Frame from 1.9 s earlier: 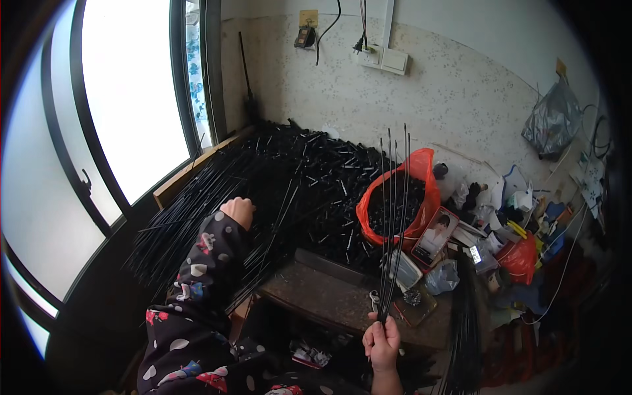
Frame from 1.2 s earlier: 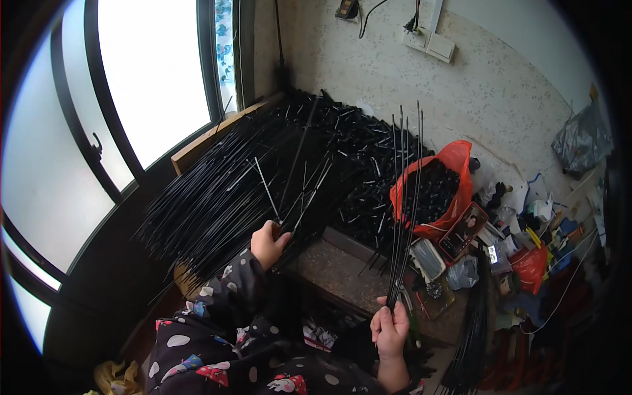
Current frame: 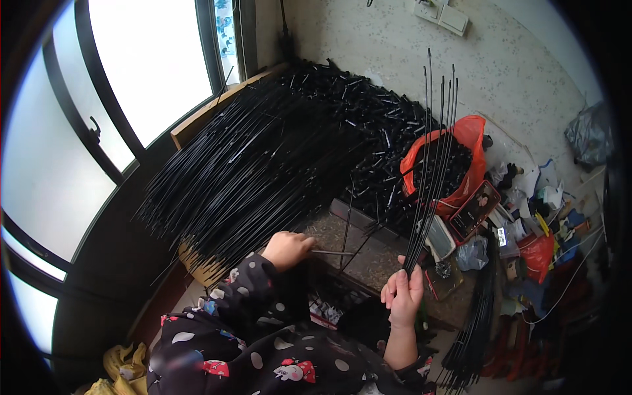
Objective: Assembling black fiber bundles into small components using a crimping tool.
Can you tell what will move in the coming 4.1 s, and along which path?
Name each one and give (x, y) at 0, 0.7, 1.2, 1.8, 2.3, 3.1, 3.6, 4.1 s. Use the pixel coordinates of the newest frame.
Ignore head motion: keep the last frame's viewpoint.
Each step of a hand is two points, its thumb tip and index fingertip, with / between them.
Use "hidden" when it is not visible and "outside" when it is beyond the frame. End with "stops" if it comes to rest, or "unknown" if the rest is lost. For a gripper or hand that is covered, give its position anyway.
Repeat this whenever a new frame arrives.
bundle of black umbrella ribs: (427, 193) (458, 196) (450, 192) (432, 186) (438, 194) (438, 204) (432, 200) (433, 201)
left hand: (311, 252)/(315, 239) (321, 208)/(313, 196) (296, 83)/(280, 84) (277, 142)/(269, 148) (232, 175)/(223, 180) (222, 150)/(212, 148) (276, 122)/(263, 119) (301, 208)/(305, 191)
right hand: (403, 270)/(400, 258) (424, 280)/(420, 265) (417, 282)/(412, 269) (409, 273)/(405, 263) (412, 277)/(408, 266) (411, 283)/(406, 272) stops

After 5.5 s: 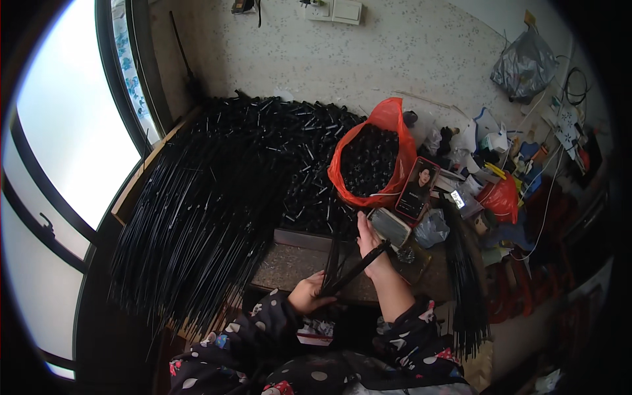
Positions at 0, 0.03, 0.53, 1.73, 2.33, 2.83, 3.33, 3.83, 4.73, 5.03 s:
bundle of black umbrella ribs: (335, 272) (333, 272) (336, 277) (324, 278) (331, 270) (323, 266) (324, 274) (325, 276) (324, 288) (326, 294)
short thin metal wire: hidden hidden hidden hidden hidden (365, 273) (367, 282) (363, 285) (325, 279) (315, 315)
left hand: (334, 302)/(339, 288) (331, 301)/(336, 284) (327, 313)/(342, 310) (341, 303)/(348, 292) (344, 290)/(354, 281) (348, 281)/(353, 272) (354, 291)/(359, 282) (359, 295)/(363, 284) (348, 307)/(353, 287) (326, 307)/(338, 268)
right hand: (368, 214)/(351, 219) (373, 218)/(345, 223) (354, 244)/(336, 251) (335, 301)/(322, 273) (386, 235)/(387, 232) (382, 279)/(374, 273) (386, 287)/(379, 281) (385, 290)/(378, 284) (355, 292)/(342, 282) (344, 349)/(328, 345)

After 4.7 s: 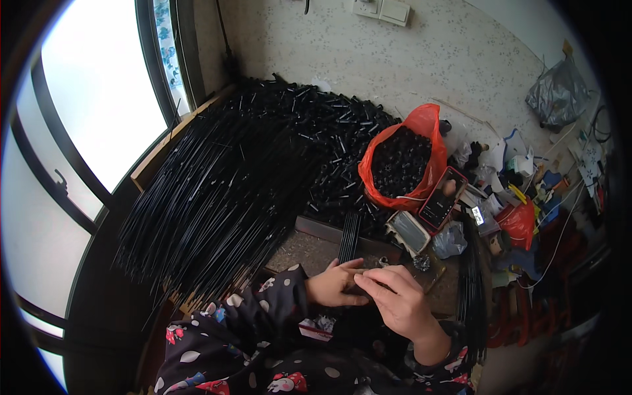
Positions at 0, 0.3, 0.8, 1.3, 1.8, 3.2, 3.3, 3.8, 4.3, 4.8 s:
bundle of black umbrella ribs: (344, 281) (340, 289) (327, 290) (329, 288) (328, 289) (329, 289) (329, 289) (330, 294) stops
short thin metal wire: (350, 273) (330, 308) (308, 343) hidden hidden (311, 351) (319, 353) (314, 341) (318, 357) (318, 352)
short thin metal wire: hidden hidden hidden (350, 234) (350, 236) (380, 223) hidden hidden hidden hidden
left hand: (362, 305)/(370, 285) (337, 301)/(357, 265) (320, 310)/(341, 277) (322, 307)/(340, 279) (327, 315)/(341, 277) (322, 308)/(343, 278) (321, 307)/(343, 278) (324, 318)/(343, 284) stops
right hand: (376, 290)/(367, 278) (356, 346)/(341, 340) (410, 237)/(410, 234) (368, 237)/(364, 234) (365, 240)/(361, 238) (385, 227)/(389, 224) (405, 231)/(408, 229) (410, 236)/(412, 232) (377, 244)/(370, 241) (372, 241)/(368, 239)

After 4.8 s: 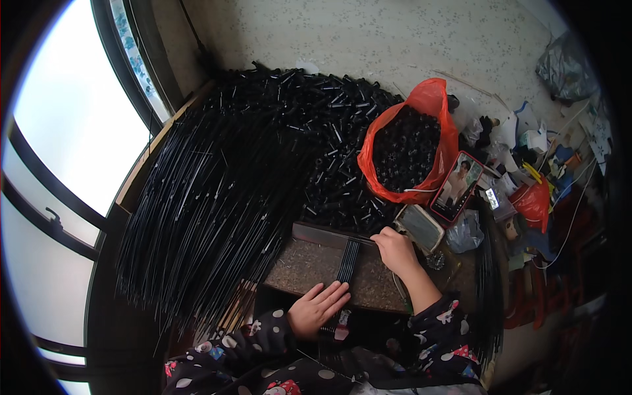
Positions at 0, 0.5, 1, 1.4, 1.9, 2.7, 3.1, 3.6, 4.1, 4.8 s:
bundle of black umbrella ribs: (337, 304) (335, 306) (335, 315) (405, 378) (358, 285) (346, 330) (347, 335) (344, 329) (352, 339) (344, 347)
short thin metal wire: (328, 366) (332, 376) hidden hidden hidden hidden (353, 292) (350, 286) (353, 294) (357, 307)
short thin metal wire: (357, 238) (357, 239) hidden hidden hidden hidden (355, 298) (356, 291) (352, 300) (346, 314)
long black plastic runner tube: hidden hidden hidden hidden hidden hidden hidden (333, 199) (323, 275) (312, 304)
left hand: (329, 326)/(348, 294) (328, 325)/(347, 293) (340, 338)/(350, 298) (352, 339)/(364, 324) (309, 278)/(335, 282) (369, 304)/(374, 294) (345, 207)/(332, 194) (338, 216)/(338, 205) (332, 271)/(327, 266) (327, 312)/(334, 301)
right hand: (378, 241)/(374, 239) (381, 243)/(374, 238) (351, 350)/(336, 331) unknown

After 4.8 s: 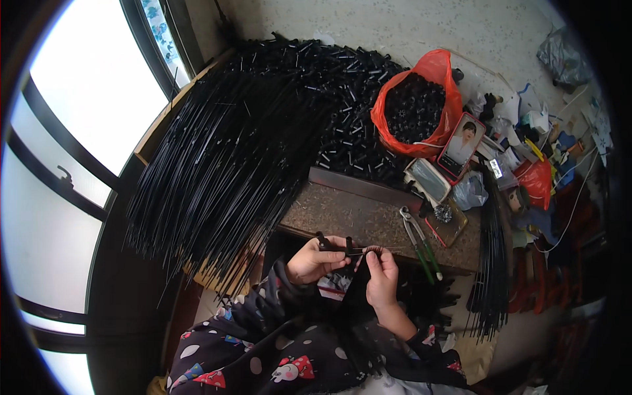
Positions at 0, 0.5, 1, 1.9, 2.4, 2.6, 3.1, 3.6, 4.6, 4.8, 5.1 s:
bundle of black umbrella ribs: (357, 290) (355, 289) (354, 289) (351, 287) (347, 291) (347, 287) (346, 293) stops
short thin metal wire: (369, 248) hidden hidden hidden (350, 255) (350, 250) (354, 254) (361, 257) hidden hidden hidden
long black plastic runner tube: (327, 243) (327, 241) (327, 240) (334, 251) (324, 245) (326, 243) (333, 211) (356, 225) (347, 233) (353, 236) (347, 236)
left hand: (342, 251)/(348, 241) (345, 255)/(351, 246) (346, 255)/(349, 245) (353, 258)/(354, 243) (345, 258)/(349, 250) (342, 258)/(344, 251) (357, 223)/(371, 217) (358, 236)/(365, 222) (353, 246)/(346, 243) (358, 246)/(343, 241) (354, 251)/(347, 245)
right hand: (368, 254)/(367, 250) (368, 256)/(371, 252) (365, 258)/(368, 253) (362, 254)/(365, 250) (357, 259)/(347, 253) (355, 260)/(341, 255) (352, 261)/(348, 258) (357, 262)/(354, 262) (348, 268)/(344, 262) stops

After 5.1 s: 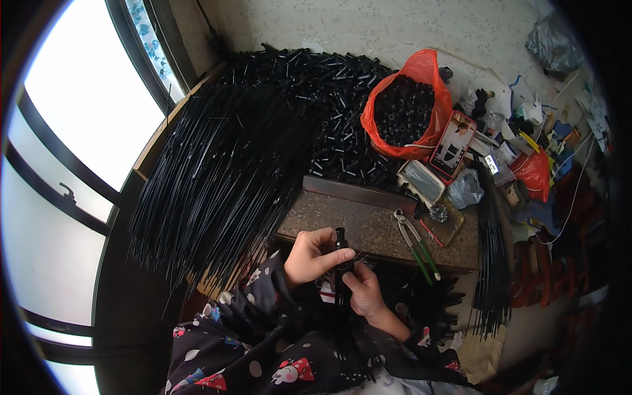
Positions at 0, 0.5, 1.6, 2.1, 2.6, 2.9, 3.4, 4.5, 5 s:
bundle of black umbrella ribs: (342, 301) (345, 299) (345, 301) (350, 296) (335, 274) (340, 273) (337, 265) (323, 237) (310, 245)
green-handled crimping pliers: (417, 245) (417, 245) (417, 245) (417, 245) (417, 245) (417, 245) (417, 245) (396, 247) (379, 286)
long black plastic runner tube: (342, 241) (362, 245) (369, 256) (378, 249) (353, 258) (354, 243) (345, 235) (336, 209) (324, 215)
left hand: (349, 256)/(342, 250) (349, 268)/(347, 256) (349, 272)/(348, 268) (346, 269)/(362, 237) (348, 285)/(344, 265) (355, 287)/(361, 252) (351, 264)/(355, 252) (363, 268)/(351, 182) (353, 281)/(344, 188)
right hand: (344, 273)/(342, 271) (361, 270)/(356, 262) (364, 278)/(356, 272) (371, 271)/(366, 263) (346, 282)/(352, 270) (345, 273)/(356, 264) (346, 259)/(360, 250) (396, 290)/(400, 281) (407, 314)/(394, 309)

